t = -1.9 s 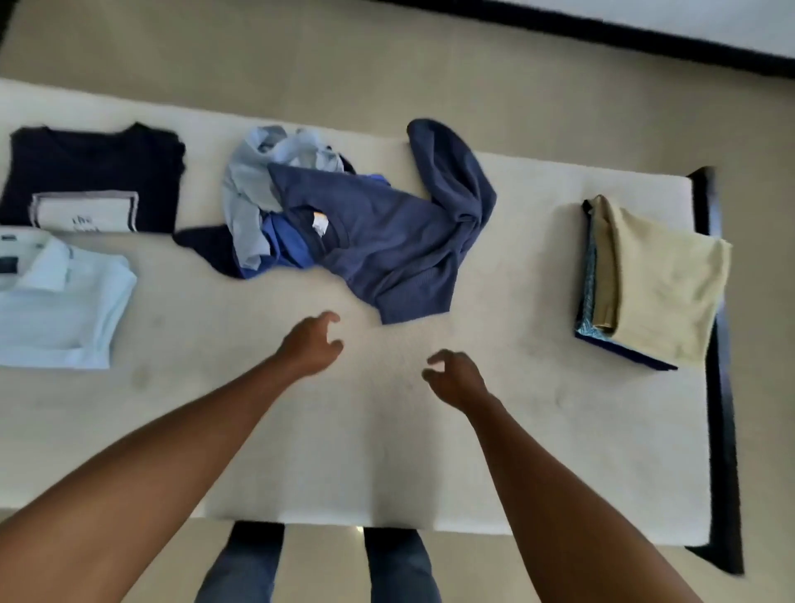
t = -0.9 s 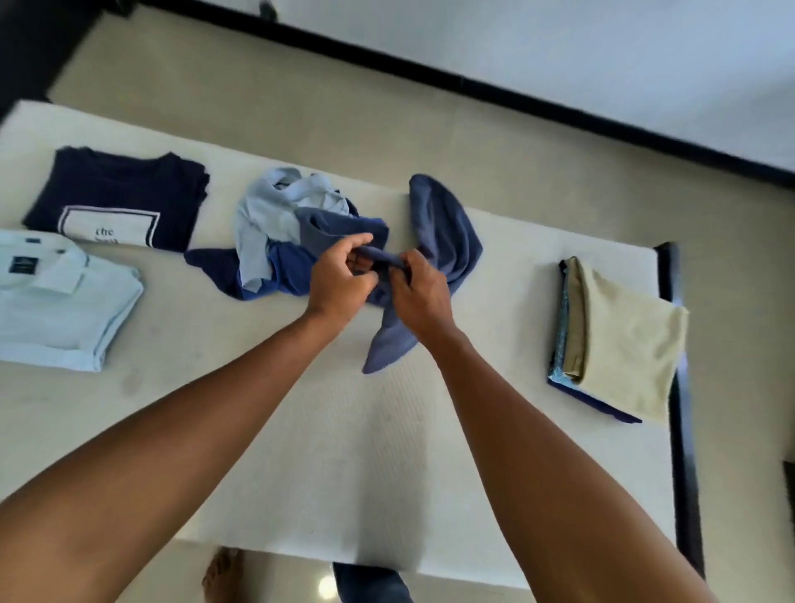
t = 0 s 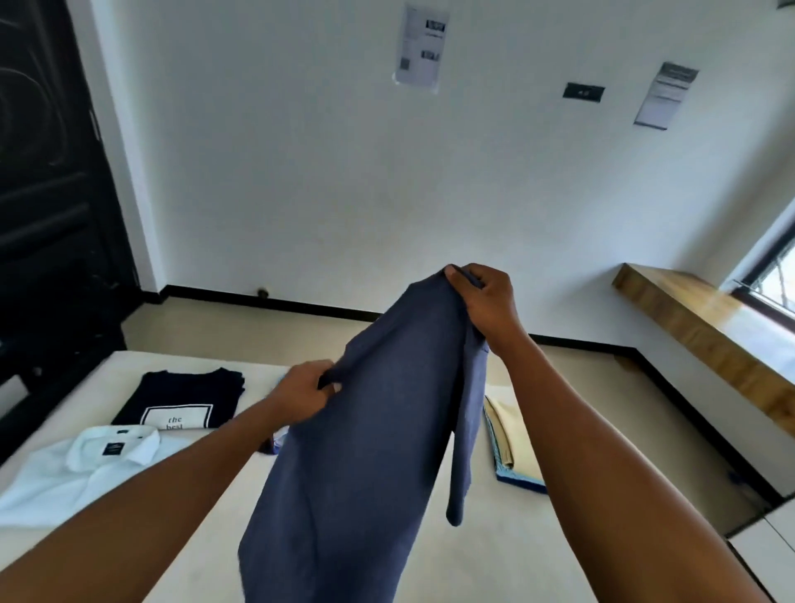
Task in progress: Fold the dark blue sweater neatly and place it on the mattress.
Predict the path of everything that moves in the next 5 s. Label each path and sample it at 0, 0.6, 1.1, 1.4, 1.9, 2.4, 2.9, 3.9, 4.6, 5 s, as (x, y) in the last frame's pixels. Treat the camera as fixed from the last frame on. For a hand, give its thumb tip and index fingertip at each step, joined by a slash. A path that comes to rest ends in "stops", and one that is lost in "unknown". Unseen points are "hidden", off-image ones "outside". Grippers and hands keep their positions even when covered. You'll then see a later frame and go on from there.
dark blue sweater: (373, 435) (381, 386) (403, 452) (398, 517) (415, 550) (405, 502) (392, 496) (403, 501) (391, 509) (402, 509)
left hand: (331, 381)/(327, 384) (333, 307)/(306, 319) (317, 397)/(304, 414) (336, 458)/(339, 472) (356, 453)/(331, 452) (346, 429)/(342, 429) (334, 421)/(330, 423) (412, 480)/(411, 476) (422, 487)/(419, 491) (417, 477)/(417, 476)
right hand: (451, 273)/(465, 301) (512, 336)/(508, 342) (466, 433)/(485, 429) (511, 482)/(508, 485) (501, 480)/(518, 487) (478, 439)/(471, 440) (451, 431)/(439, 422) (480, 456)/(485, 439) (470, 562)/(475, 560) outside

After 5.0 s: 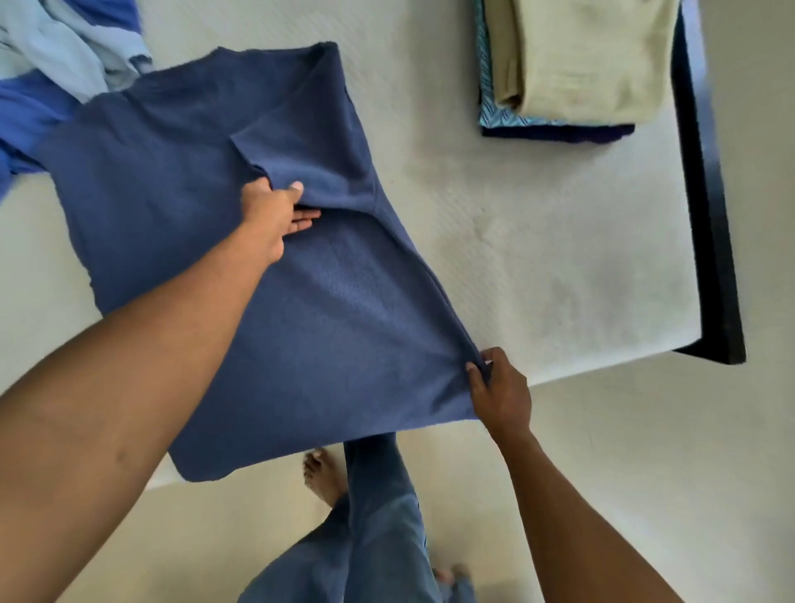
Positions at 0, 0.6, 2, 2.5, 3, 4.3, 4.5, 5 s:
dark blue sweater: (273, 267) (248, 287) (232, 272) (233, 271) (233, 273) (240, 290) (241, 282) (234, 278)
left hand: (300, 190)/(300, 186) (196, 221)/(197, 212) (177, 171)/(158, 185) (194, 221)/(200, 245) (356, 338)/(348, 343) (180, 184)/(172, 187) (165, 186)/(167, 199) (178, 182)/(160, 171)
right hand: (467, 371)/(479, 372) (385, 440)/(393, 412) (314, 98)/(308, 53) (358, 266)/(371, 268) (407, 367)/(414, 372) (270, 248)/(269, 237) (268, 134)/(268, 139) (276, 212)/(273, 187)

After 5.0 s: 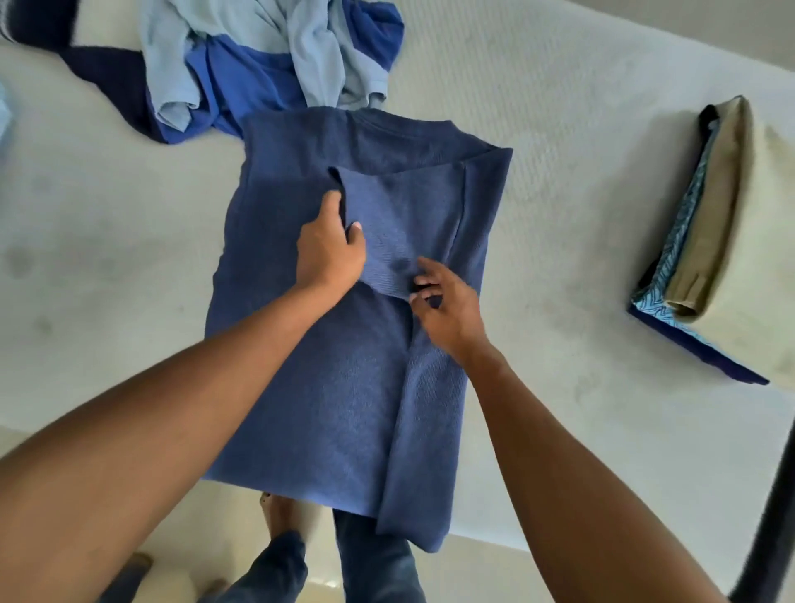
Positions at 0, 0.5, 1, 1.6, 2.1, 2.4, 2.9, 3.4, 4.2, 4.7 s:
dark blue sweater: (354, 323) (356, 321) (353, 317) (355, 327) (338, 324) (323, 314) (315, 312) (313, 311) (304, 306) (335, 322)
left hand: (360, 220)/(348, 199) (420, 267)/(422, 270) (420, 180)/(416, 173) (363, 332)/(354, 326) (234, 200)/(233, 207) (265, 204)/(269, 211) (139, 172)/(133, 161) (137, 180)/(136, 202) (184, 206)/(192, 212) (219, 426)/(207, 414)
right hand: (425, 286)/(431, 259) (482, 284)/(488, 266) (484, 276)/(499, 259) (431, 332)/(429, 305) (305, 263)/(321, 242) (307, 260)/(320, 247) (312, 252)/(319, 244) (118, 266)/(129, 246) (230, 211)/(255, 208) (335, 234)/(356, 237)

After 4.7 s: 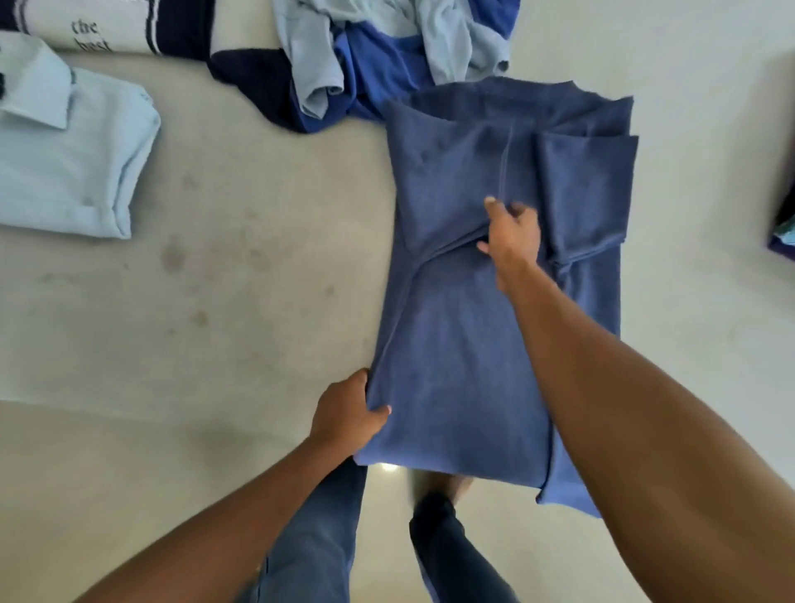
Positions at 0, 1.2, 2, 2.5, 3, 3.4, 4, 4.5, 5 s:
dark blue sweater: (497, 286) (531, 318) (526, 278) (530, 272) (523, 280) (525, 290) (536, 319) (541, 310) (561, 347)
left hand: (387, 406)/(372, 396) (487, 474)/(479, 417) (464, 101)/(442, 111) (476, 181)/(446, 124) (455, 174)/(425, 161) (455, 236)/(423, 232) (450, 501)/(446, 500) (469, 451)/(449, 448) (470, 513)/(447, 471)
right hand: (488, 200)/(500, 204) (545, 235)/(556, 237) (574, 214)/(563, 227) (593, 193)/(593, 187) (473, 255)/(481, 223) (495, 317)/(522, 276) (514, 522)/(519, 517) (604, 442)/(617, 426) (649, 511)/(664, 477)

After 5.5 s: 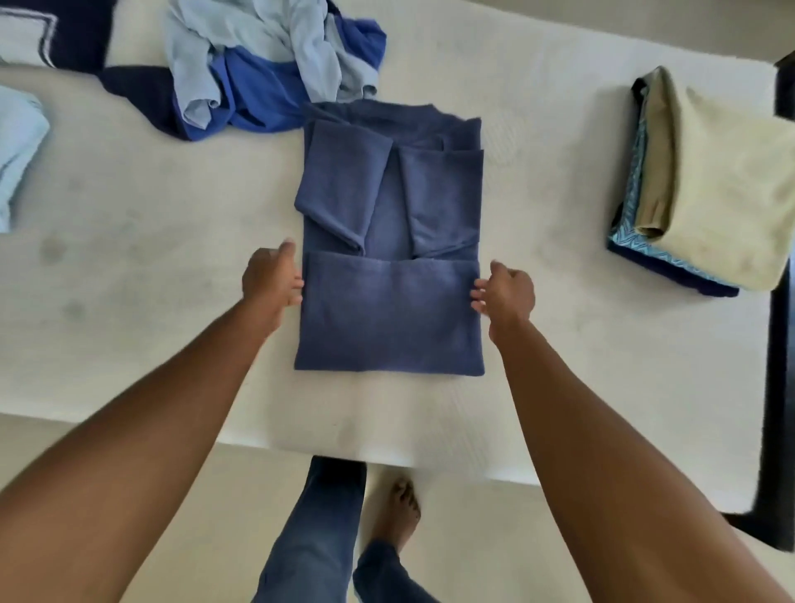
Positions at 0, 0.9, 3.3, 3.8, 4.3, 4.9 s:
dark blue sweater: (391, 249) (392, 241) hidden (320, 51) (36, 206) outside
left hand: (296, 252)/(292, 272) (314, 255)/(299, 251) unknown
right hand: (493, 272)/(490, 282) (467, 264)/(484, 255) unknown

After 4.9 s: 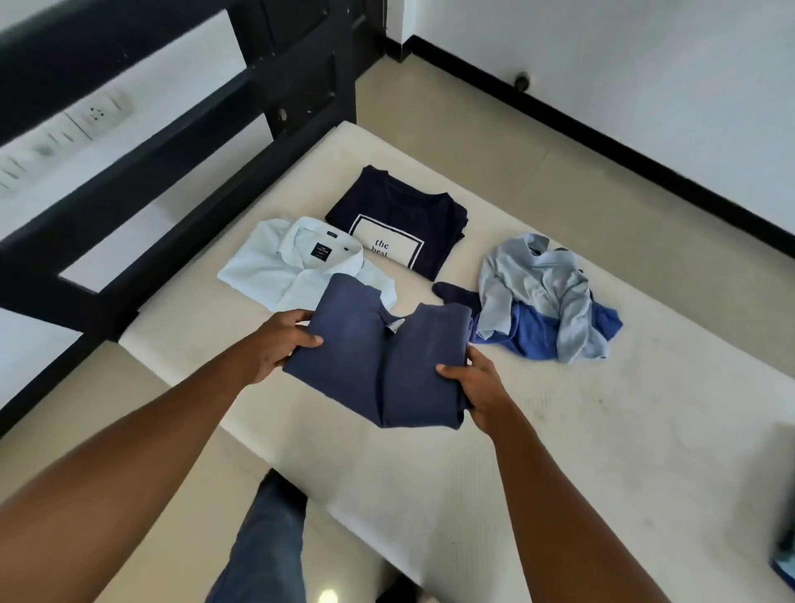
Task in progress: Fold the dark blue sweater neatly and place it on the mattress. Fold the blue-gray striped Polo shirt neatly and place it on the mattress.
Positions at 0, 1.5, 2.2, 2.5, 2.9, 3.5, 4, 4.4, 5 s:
dark blue sweater: (383, 358) (399, 221) (398, 220) (401, 222) (401, 222) (396, 217) stops
blue-gray striped polo shirt: (537, 302) (537, 302) (537, 302) (537, 302) (537, 302) (537, 302) (537, 302) (527, 301) (525, 322)
left hand: (322, 344)/(325, 322) (377, 207)/(375, 179) (386, 212)/(386, 181) (393, 208)/(400, 192) (390, 198)/(391, 194) (385, 247)/(388, 225) (454, 331)/(466, 309) (481, 376)/(485, 348) (480, 379)/(482, 352)
right hand: (436, 372)/(444, 351) (414, 217)/(443, 206) (422, 194)/(440, 193) (421, 196)/(429, 193) (411, 202)/(411, 205) (407, 243)/(425, 234) (471, 316)/(485, 304) (569, 343)/(572, 337) (510, 399)/(522, 395)

